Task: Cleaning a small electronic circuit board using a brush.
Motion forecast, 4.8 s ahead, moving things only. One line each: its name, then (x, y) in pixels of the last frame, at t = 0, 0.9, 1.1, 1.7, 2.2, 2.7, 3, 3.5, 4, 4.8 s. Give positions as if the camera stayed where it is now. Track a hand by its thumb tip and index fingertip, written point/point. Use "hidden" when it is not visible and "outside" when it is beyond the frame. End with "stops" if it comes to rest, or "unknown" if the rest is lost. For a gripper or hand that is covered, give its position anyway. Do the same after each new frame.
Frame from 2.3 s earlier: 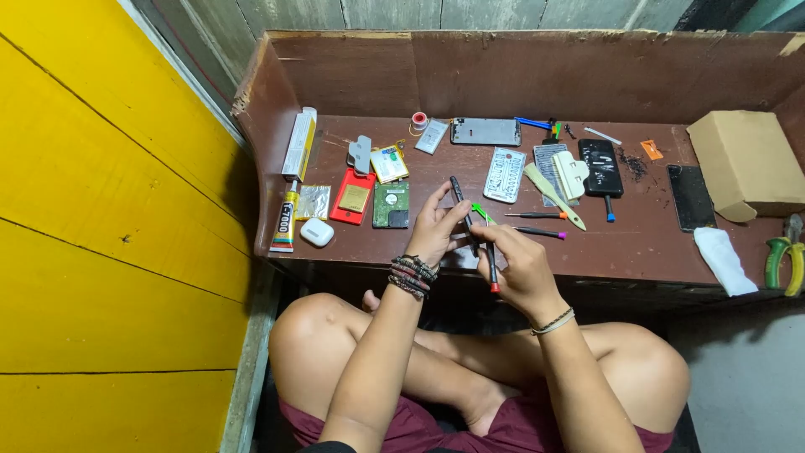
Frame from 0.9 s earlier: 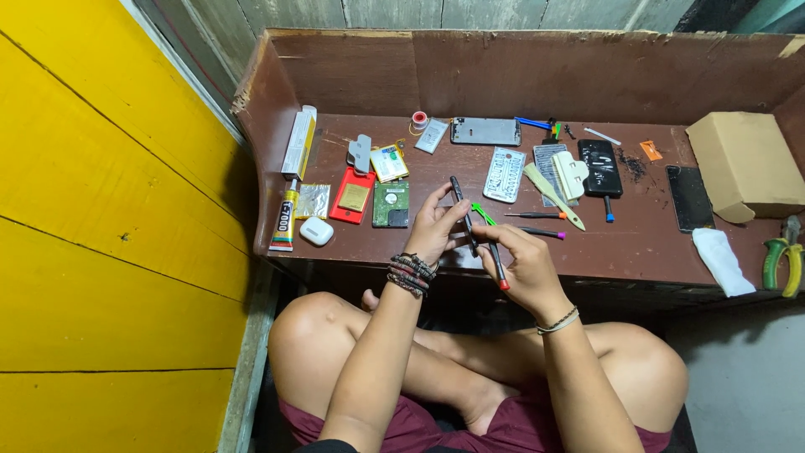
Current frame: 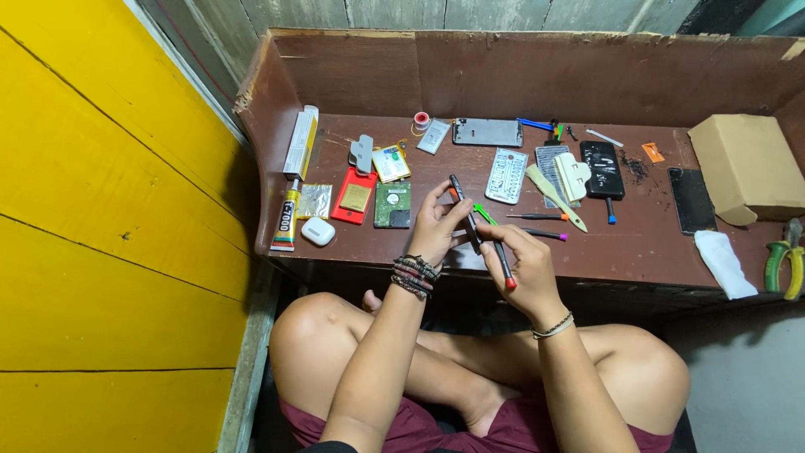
black smartphone: (465, 213) (461, 211) (459, 210) (462, 214) (463, 215) (457, 208) (445, 196) (446, 196) stops
black precision screwdriver with red cap: (502, 259) (499, 255) (495, 256) (500, 259) (498, 257) (499, 258) (521, 256) (508, 258) stops
left hand: (467, 201)/(445, 184) (460, 192)/(439, 176) (460, 195)/(439, 178) (462, 200)/(443, 181) (468, 203)/(445, 181) (454, 191)/(433, 177) (431, 179)/(423, 175) (432, 182)/(424, 176) (443, 186)/(437, 176) (449, 186)/(433, 177)
right hand: (485, 244)/(477, 230) (479, 239)/(475, 221) (475, 244)/(469, 228) (482, 246)/(472, 233) (482, 250)/(473, 231) (478, 247)/(475, 225) (499, 233)/(480, 216) (481, 241)/(480, 234) stops

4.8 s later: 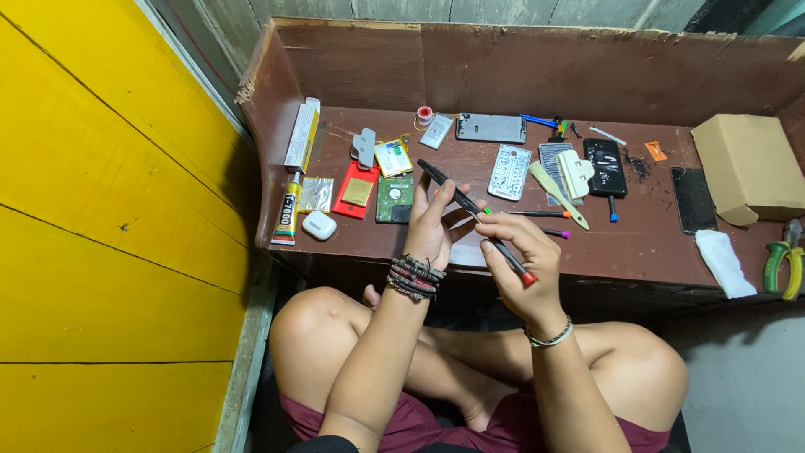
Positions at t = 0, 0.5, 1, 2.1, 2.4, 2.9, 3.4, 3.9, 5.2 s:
black precision screwdriver with red cap: (506, 253) (492, 262) (511, 256) (527, 261) (511, 264) (525, 264) (517, 271) (511, 268) (532, 263)
left hand: (450, 180)/(432, 171) (452, 191)/(426, 186) (452, 183)/(416, 173) (466, 193)/(425, 160) (465, 191)/(407, 167) (458, 190)/(409, 165) (447, 187)/(429, 166) (458, 188)/(434, 168) (461, 190)/(428, 168)
right hand: (481, 239)/(475, 229) (478, 239)/(479, 227) (489, 240)/(488, 226) (497, 242)/(492, 237) (489, 242)/(483, 233) (503, 246)/(497, 234) (488, 252)/(482, 239) (489, 246)/(479, 234) (505, 246)/(500, 232)

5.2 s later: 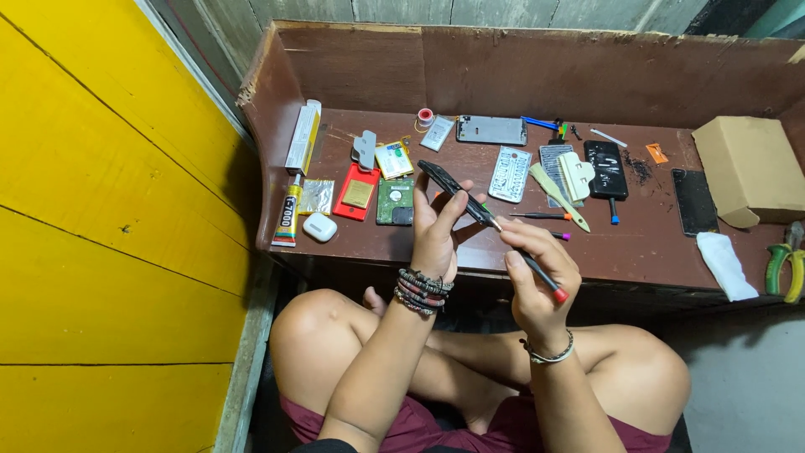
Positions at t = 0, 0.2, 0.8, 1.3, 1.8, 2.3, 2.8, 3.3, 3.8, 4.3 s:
black smartphone: (459, 194) (460, 194) (454, 192) (448, 190) (465, 194) (469, 200) (468, 188) (470, 188) stops
black precision screwdriver with red cap: (535, 266) (533, 264) (520, 267) (507, 263) (518, 253) (510, 238) (507, 222) (504, 229) stops
left hand: (462, 191)/(429, 169) (468, 194)/(431, 170) (469, 197)/(421, 168) (465, 192)/(412, 170) (483, 203)/(432, 163) (480, 211)/(450, 166) (476, 197)/(450, 163) (480, 198)/(452, 166) (483, 200)/(457, 166) (481, 200)/(461, 170)
right hand: (507, 248)/(502, 234) (513, 243)/(500, 226) (494, 247)/(490, 232) (481, 244)/(478, 227) (493, 235)/(490, 225) (484, 234)/(485, 225) (483, 222)/(483, 210) (489, 220)/(486, 215) stops

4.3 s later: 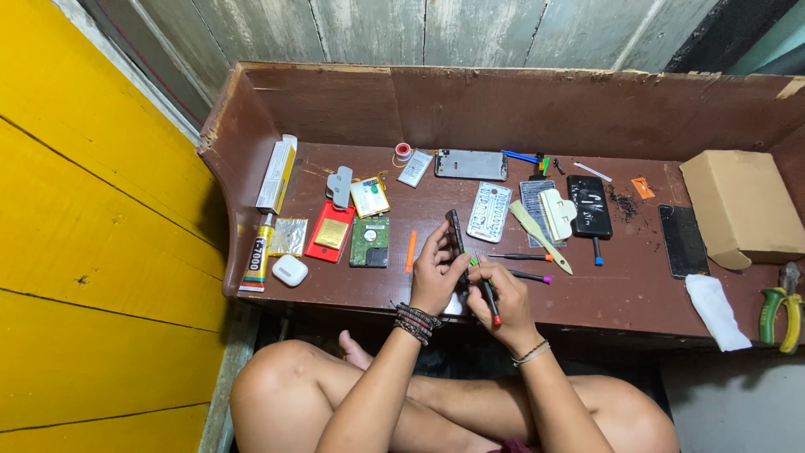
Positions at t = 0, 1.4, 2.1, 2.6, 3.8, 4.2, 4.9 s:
black smartphone: (459, 245) (455, 244) (457, 243) (459, 243) (451, 239) (456, 238) (471, 179)
black precision screwdriver with red cap: (489, 297) (489, 302) (486, 301) (491, 298) (486, 294) (486, 293) (508, 239)
left hand: (467, 256)/(446, 223) (462, 252)/(440, 223) (466, 255)/(444, 223) (468, 256)/(445, 224) (459, 251)/(437, 222) (468, 259)/(441, 221) (487, 199)/(457, 169)
right hand: (472, 285)/(470, 280) (474, 284)/(469, 281) (476, 285)/(470, 282) (476, 286)/(472, 281) (473, 281)/(469, 275) (474, 277)/(471, 275) (484, 223)/(490, 211)

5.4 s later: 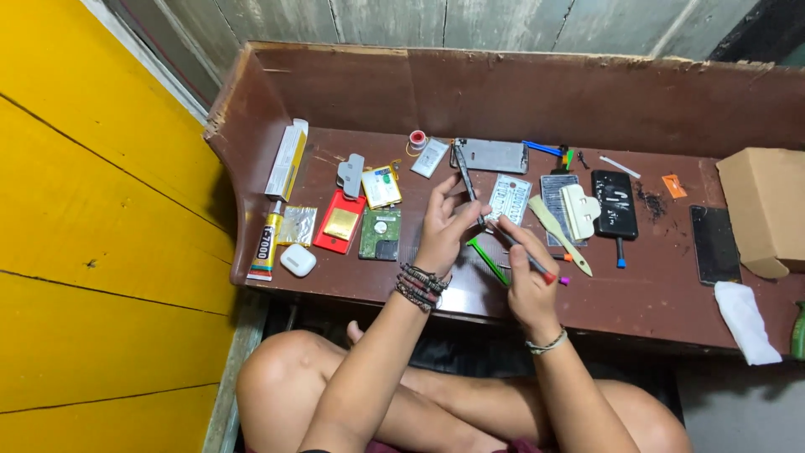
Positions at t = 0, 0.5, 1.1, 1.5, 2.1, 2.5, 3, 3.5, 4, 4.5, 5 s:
black smartphone: (469, 184) (467, 186) (464, 190) (464, 199) (467, 202) (467, 200) (472, 203) (466, 201) (459, 193) (461, 196) (466, 200)
black precision screwdriver with red cap: (527, 257) (536, 276) (518, 280) (500, 286) (517, 294) (519, 291) (516, 292) (529, 284) (546, 272) (563, 278) (554, 278)
left hand: (475, 203)/(456, 177) (472, 200)/(453, 171) (465, 197)/(447, 180) (462, 201)/(448, 191) (463, 204)/(451, 194) (464, 204)/(451, 194) (480, 209)/(448, 190) (482, 212)/(435, 193) (474, 210)/(445, 184) (499, 216)/(437, 176) (484, 209)/(440, 177)
right hand: (515, 242)/(500, 217) (512, 262)/(501, 244) (496, 266)/(487, 245) (484, 255)/(476, 241) (495, 268)/(486, 255) (497, 267)/(488, 251) (501, 257)/(488, 247) (507, 256)/(503, 241) (530, 257)/(518, 237) (541, 262)/(526, 250) (533, 259)/(520, 247)

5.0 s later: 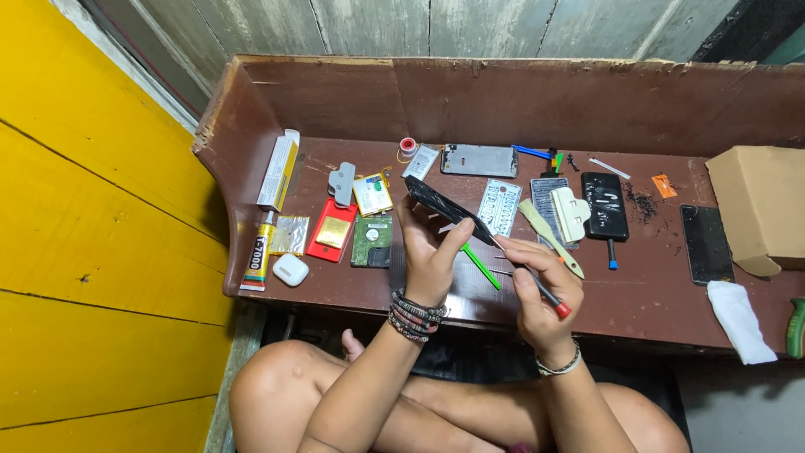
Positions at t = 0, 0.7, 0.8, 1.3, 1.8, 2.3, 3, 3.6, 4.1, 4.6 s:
black precision screwdriver with red cap: (538, 284) (522, 283) (520, 283) (525, 283) (525, 282) (526, 285) (528, 281) (533, 278) (528, 280) (527, 275)
left hand: (468, 218)/(426, 188) (451, 206)/(427, 192) (450, 207)/(426, 193) (454, 209)/(429, 198) (449, 208)/(428, 194) (456, 207)/(438, 197) (476, 218)/(443, 193) (475, 218)/(446, 195) (471, 216)/(443, 195) (462, 210)/(442, 199)
right hand: (516, 267)/(504, 255) (501, 263)/(494, 248) stops

